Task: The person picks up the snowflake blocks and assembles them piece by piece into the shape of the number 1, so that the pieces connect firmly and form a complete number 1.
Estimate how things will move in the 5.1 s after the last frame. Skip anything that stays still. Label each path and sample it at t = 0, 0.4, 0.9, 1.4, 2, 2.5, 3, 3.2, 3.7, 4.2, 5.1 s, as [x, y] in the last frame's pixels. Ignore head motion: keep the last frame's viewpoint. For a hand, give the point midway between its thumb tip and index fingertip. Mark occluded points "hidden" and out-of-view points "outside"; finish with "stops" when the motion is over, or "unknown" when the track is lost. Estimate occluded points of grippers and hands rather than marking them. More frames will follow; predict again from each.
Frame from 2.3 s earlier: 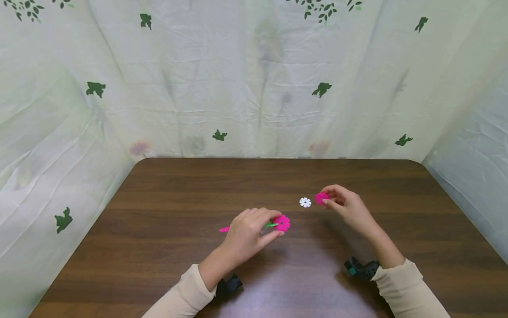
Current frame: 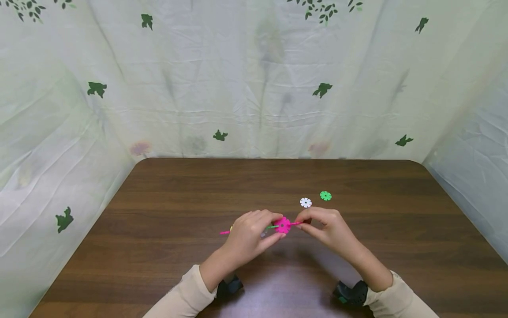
pink snowflake block: [296, 223] [293, 225] [293, 223] [292, 225] [288, 230] [284, 226] stops
right hand: [290, 226] [287, 228] [290, 226] [288, 226] [283, 228] [290, 214] [307, 195] [312, 195] [319, 195] [318, 196] [317, 203]

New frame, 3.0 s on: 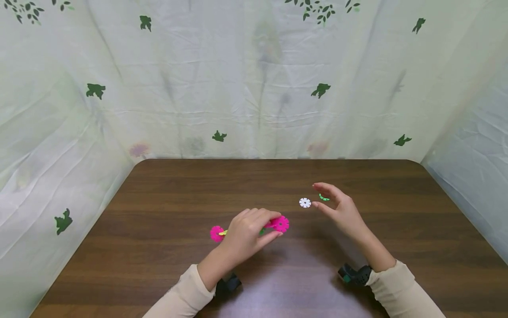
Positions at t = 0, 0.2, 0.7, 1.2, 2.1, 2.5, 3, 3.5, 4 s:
green snowflake block: [324, 197] [324, 197] [324, 197] [324, 197] [324, 203] [324, 203] [323, 198] [314, 199] [302, 207]
right hand: [306, 195] [311, 195] [318, 195] [317, 196] [316, 203] [317, 200] [316, 197] [308, 199] [296, 208]

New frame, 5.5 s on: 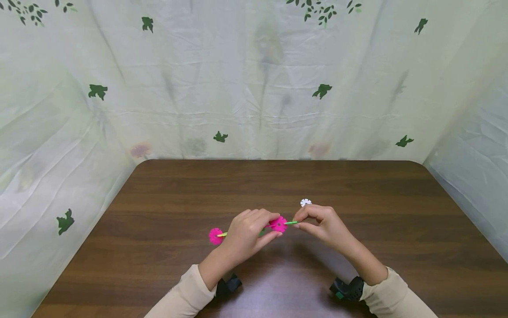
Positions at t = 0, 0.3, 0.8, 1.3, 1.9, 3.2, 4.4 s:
green snowflake block: [291, 223] [291, 223] [291, 223] [290, 223] [284, 228] [281, 223] [280, 223]
right hand: [288, 226] [287, 226] [287, 226] [286, 223] [279, 226] [300, 203] [297, 211]

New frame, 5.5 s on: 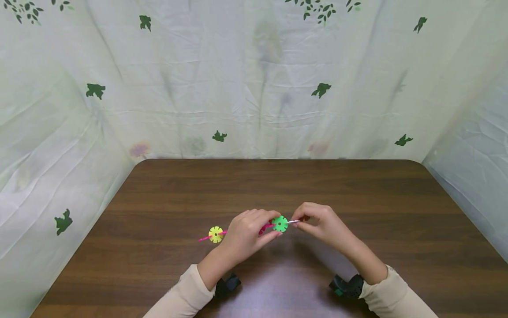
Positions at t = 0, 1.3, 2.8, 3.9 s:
multicolored snowflake block chain: [242, 231] [244, 232] [287, 236] [291, 246]
pink snowflake block: [269, 226] [271, 229] [300, 208] [291, 215]
green snowflake block: [280, 224] [282, 226] [302, 197] [288, 206]
white snowflake block: [294, 222] [294, 225] [309, 187] [289, 197]
right hand: [285, 226] [276, 226] [300, 190] [284, 203]

